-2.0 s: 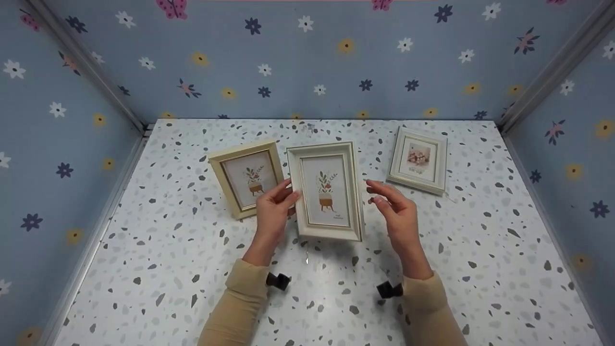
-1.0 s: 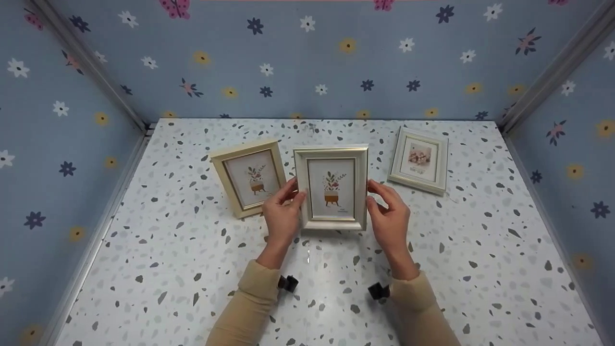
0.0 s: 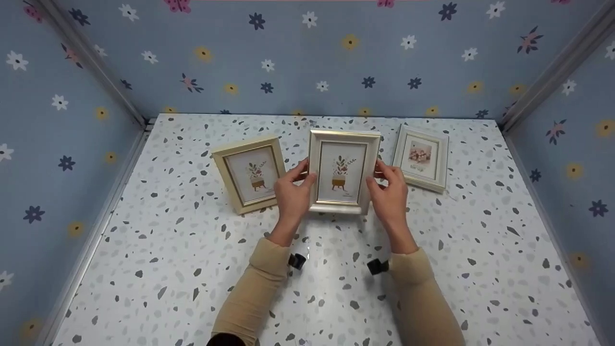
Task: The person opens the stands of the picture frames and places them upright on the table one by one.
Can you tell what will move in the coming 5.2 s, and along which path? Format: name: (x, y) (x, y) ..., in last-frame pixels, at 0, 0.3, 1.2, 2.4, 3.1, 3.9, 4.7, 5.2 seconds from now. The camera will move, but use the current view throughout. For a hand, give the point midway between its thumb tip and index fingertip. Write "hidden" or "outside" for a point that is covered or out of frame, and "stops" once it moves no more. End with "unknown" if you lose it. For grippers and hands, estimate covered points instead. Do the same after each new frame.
silver picture frame with potted plant print: (341, 173) (342, 166) (338, 157) (335, 161) stops
left hand: (305, 161) (306, 153) (303, 145) (308, 164) (340, 175) (391, 175) (391, 160) (386, 161)
right hand: (366, 163) (365, 155) (359, 150) (365, 161) (390, 166) (432, 174) (450, 164) (457, 164)

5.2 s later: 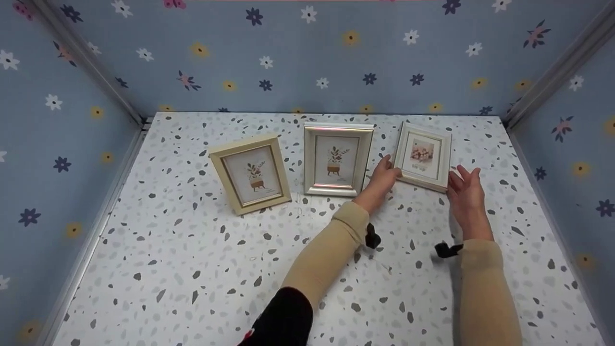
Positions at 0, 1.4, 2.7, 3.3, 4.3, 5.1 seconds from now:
white picture frame with pink print: (423, 156) (433, 152) (456, 162) (457, 169) (463, 179) (472, 198)
left hand: (388, 160) (393, 167) (401, 180) (401, 188) (397, 193) (389, 190)
right hand: (461, 163) (467, 166) (469, 176) (474, 170) (473, 174) (458, 179)

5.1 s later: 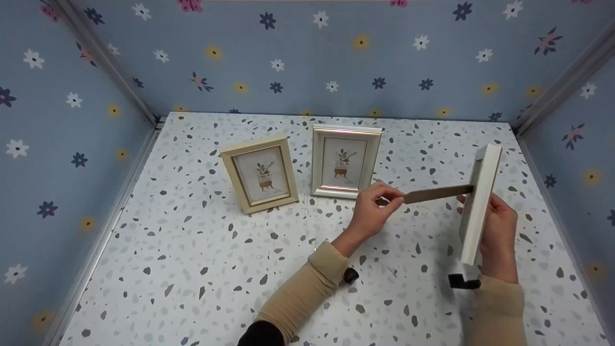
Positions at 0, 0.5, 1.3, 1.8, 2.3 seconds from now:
white picture frame with pink print: (480, 202) (477, 208) (462, 196) (451, 185) (440, 180)
left hand: (396, 193) (393, 188) (392, 183) stops

